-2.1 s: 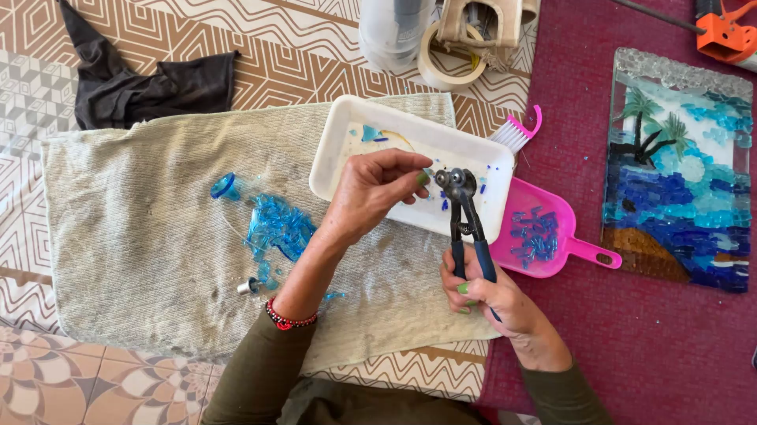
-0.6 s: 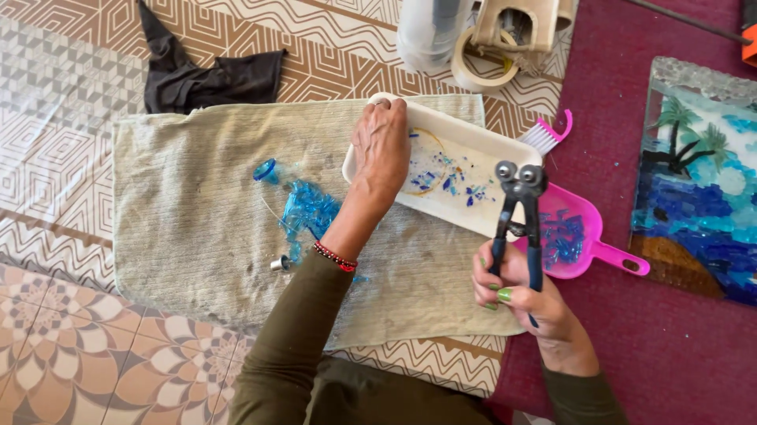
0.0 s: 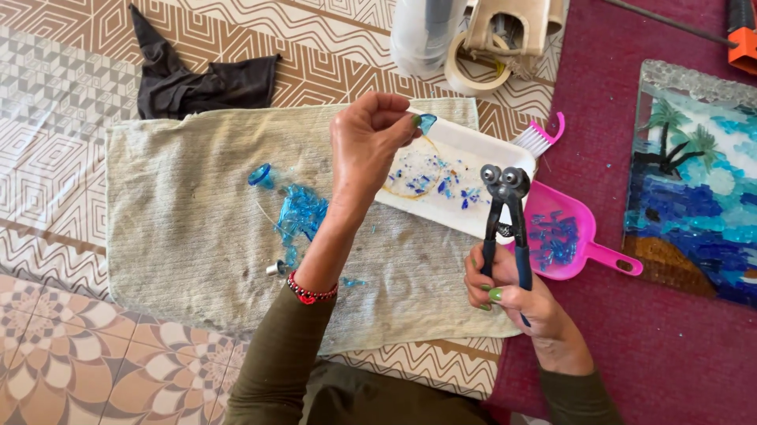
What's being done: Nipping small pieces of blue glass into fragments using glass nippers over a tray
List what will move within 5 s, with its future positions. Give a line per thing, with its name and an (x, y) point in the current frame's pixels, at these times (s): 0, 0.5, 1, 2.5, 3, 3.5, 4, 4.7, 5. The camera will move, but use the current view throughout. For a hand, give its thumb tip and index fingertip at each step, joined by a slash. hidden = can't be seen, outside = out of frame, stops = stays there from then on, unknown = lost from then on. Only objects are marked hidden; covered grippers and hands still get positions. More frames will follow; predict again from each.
wheeled glass nippers with dark blue handles: (506, 216) (500, 218) (488, 217) (481, 223) (408, 269) (393, 263) (385, 262) (379, 269) (380, 271)
small triangular turquoise glass shard: (426, 122) (386, 130) stops
large translucent blue glass shard: hidden hidden hidden (304, 204) (339, 200) (353, 211) (355, 212) (355, 222) (358, 227)
left hand: (420, 119)/(409, 103) (325, 169)/(342, 171) (314, 241)/(299, 229) (291, 192)/(292, 193) (322, 199)/(314, 201) (322, 211)/(330, 212) (321, 218)/(333, 217) (327, 223)/(333, 228) (330, 229)/(337, 227)
right hand: (492, 299)/(474, 263) (490, 300)/(477, 275) (464, 295)/(455, 270) (467, 303)/(456, 278) (415, 346)/(392, 320) (411, 342)/(381, 305) (410, 336)/(387, 314) (389, 336)/(390, 323) (398, 332)/(389, 321)

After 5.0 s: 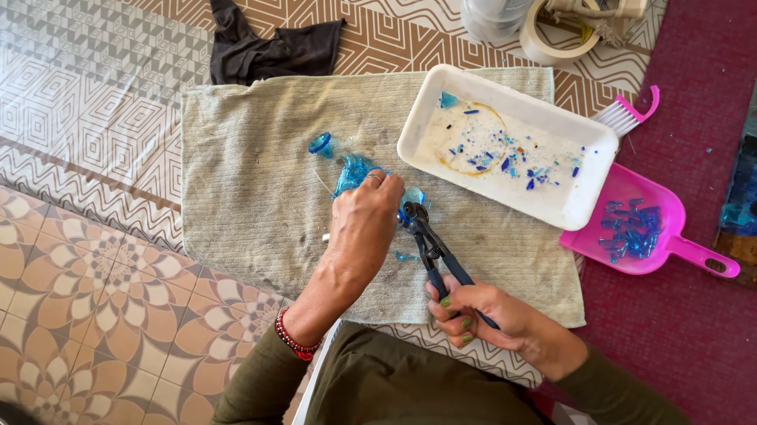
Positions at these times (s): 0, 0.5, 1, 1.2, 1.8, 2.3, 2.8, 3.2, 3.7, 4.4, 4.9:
wheeled glass nippers with dark blue handles: (431, 246) (430, 242) (435, 243) (436, 241) (437, 247) (436, 247) (436, 246) (437, 246) (449, 244) stops
large translucent blue glass shard: (412, 199) (397, 188) (394, 185) (404, 192) (425, 204) hidden hidden hidden (420, 212) (420, 211) (421, 205)
left hand: (384, 200)/(390, 198) (385, 177)/(373, 188) (363, 182)/(372, 183) (377, 200)/(380, 200) (387, 203)/(401, 210) (386, 207)/(399, 208) (391, 196)/(405, 199) (398, 197)/(409, 198) (388, 199)/(406, 199) stops
right hand: (445, 308)/(437, 297) (453, 308)/(444, 296) (449, 310)/(429, 296) (450, 309)/(426, 293) (456, 320)/(423, 292) (444, 310)/(438, 297) (445, 308)/(438, 296) (453, 312)/(442, 300) (455, 293)/(462, 301) (458, 297)/(474, 300) (463, 302)/(463, 302)

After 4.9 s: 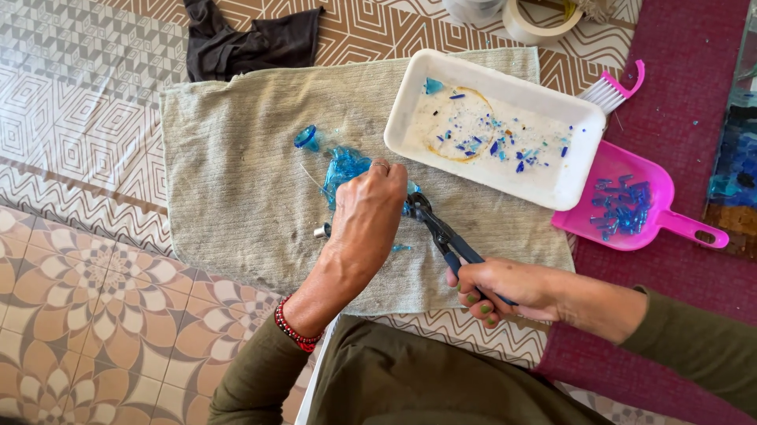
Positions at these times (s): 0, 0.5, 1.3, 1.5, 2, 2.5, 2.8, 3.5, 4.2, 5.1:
large translucent blue glass shard: (410, 195) (410, 194) (396, 170) (397, 168) (412, 170) (420, 179) (418, 179) (416, 181) (418, 185) (425, 173)
left hand: (372, 192)/(393, 186) (372, 191)/(392, 185) (373, 168)/(372, 172) (372, 170)/(371, 173) (394, 179)/(393, 184) (400, 183)/(397, 193) (399, 184)/(396, 194) (391, 194)/(396, 198) (386, 200)/(395, 201) (379, 200)/(394, 199)
right hand: (457, 289)/(458, 289) (457, 290)/(472, 294) (457, 292)/(454, 288) (456, 296)/(447, 287) (438, 284)/(424, 275) (440, 280)/(432, 275) (440, 280)/(434, 276) (440, 280)/(435, 276) (435, 281)/(443, 282) (442, 278)/(455, 276)

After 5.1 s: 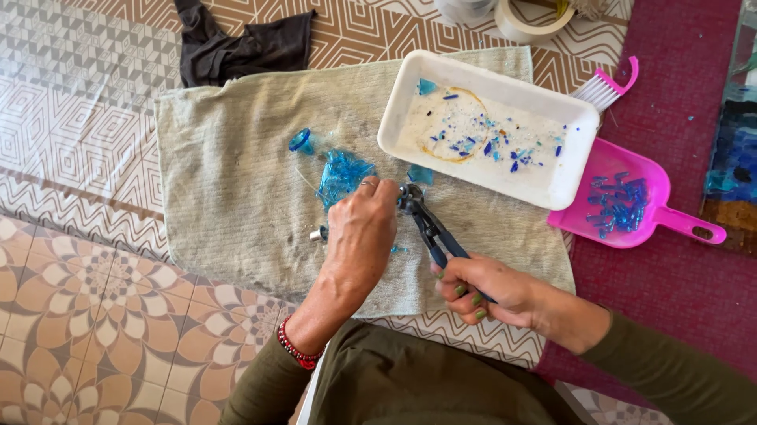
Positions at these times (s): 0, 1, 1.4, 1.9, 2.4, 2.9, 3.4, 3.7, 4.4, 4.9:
wheeled glass nippers with dark blue handles: (429, 227) (419, 227) (416, 226) (415, 226) (415, 226) (414, 225) (425, 225) (469, 213) (485, 191) (486, 198)
left hand: (376, 202)/(390, 201) (381, 196)/(379, 196) (385, 197)/(383, 198) (390, 195)/(387, 200) (386, 191)/(387, 194) (387, 192)/(385, 197) (366, 182)/(371, 178) (403, 188)/(398, 189) (434, 185)/(415, 175) (434, 189)/(422, 173)
right hand: (440, 280)/(453, 277) (433, 299)/(412, 288) (433, 297)/(414, 287) (432, 285)/(420, 281) (426, 280)/(415, 280) (431, 286)/(415, 281) (448, 288)/(432, 280) (481, 285)/(463, 270) (485, 264)/(469, 246) (486, 275)/(471, 252)

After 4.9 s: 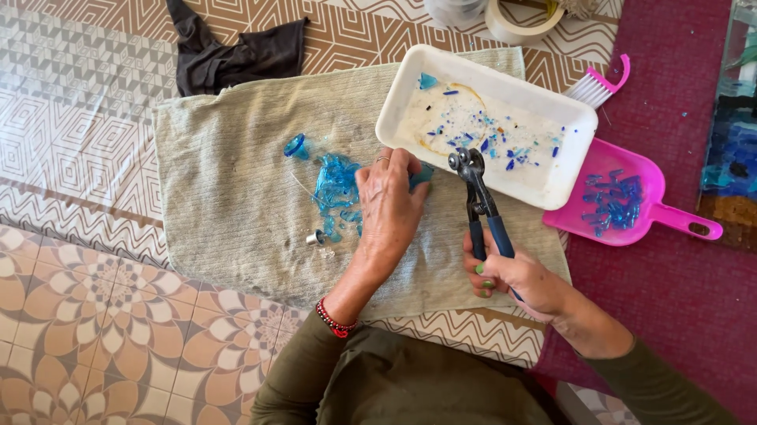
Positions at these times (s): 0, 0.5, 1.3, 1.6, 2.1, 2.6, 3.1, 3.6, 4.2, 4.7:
wheeled glass nippers with dark blue handles: (479, 197) (471, 211) (453, 228) (451, 228) (449, 229) (449, 230) (446, 232) stops
large translucent blue glass shard: (421, 175) (412, 176) (406, 179) (415, 184) (414, 187) (415, 190) (410, 193) stops
left hand: (428, 189)/(415, 174) (404, 178)/(403, 164) (401, 171)/(402, 165) (407, 180)/(407, 178) (405, 184)/(409, 182) (406, 186)/(410, 184) (405, 187)/(406, 185) (400, 189)/(405, 185) stops
right hand: (482, 274)/(466, 251) (475, 284)/(459, 263) (463, 300)/(452, 288) (462, 300)/(452, 293) (470, 298)/(462, 291) (468, 299)/(456, 287) (462, 299)/(453, 288) (473, 312)/(452, 293) (471, 309)/(452, 291) (469, 307)/(457, 292)

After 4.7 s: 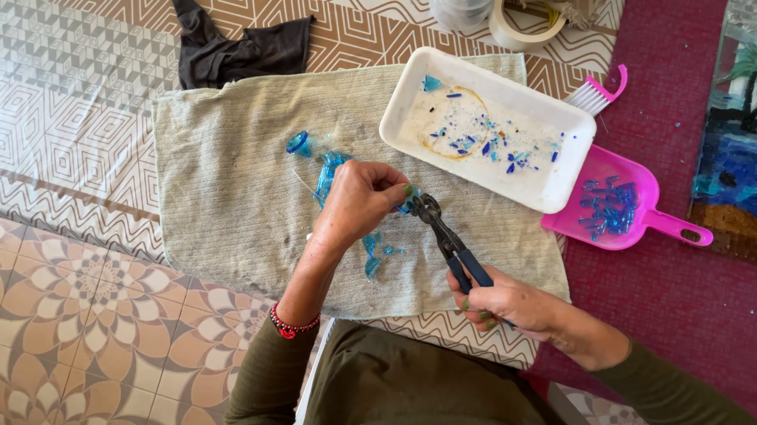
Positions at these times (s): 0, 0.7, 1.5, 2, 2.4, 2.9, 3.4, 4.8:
right hand: (469, 307)/(457, 292) (461, 302)/(453, 288) (470, 307)/(457, 288) (462, 301)/(453, 285) (460, 298)/(452, 288) (451, 298)/(450, 296) (446, 276)/(457, 288) (440, 285)/(460, 291)

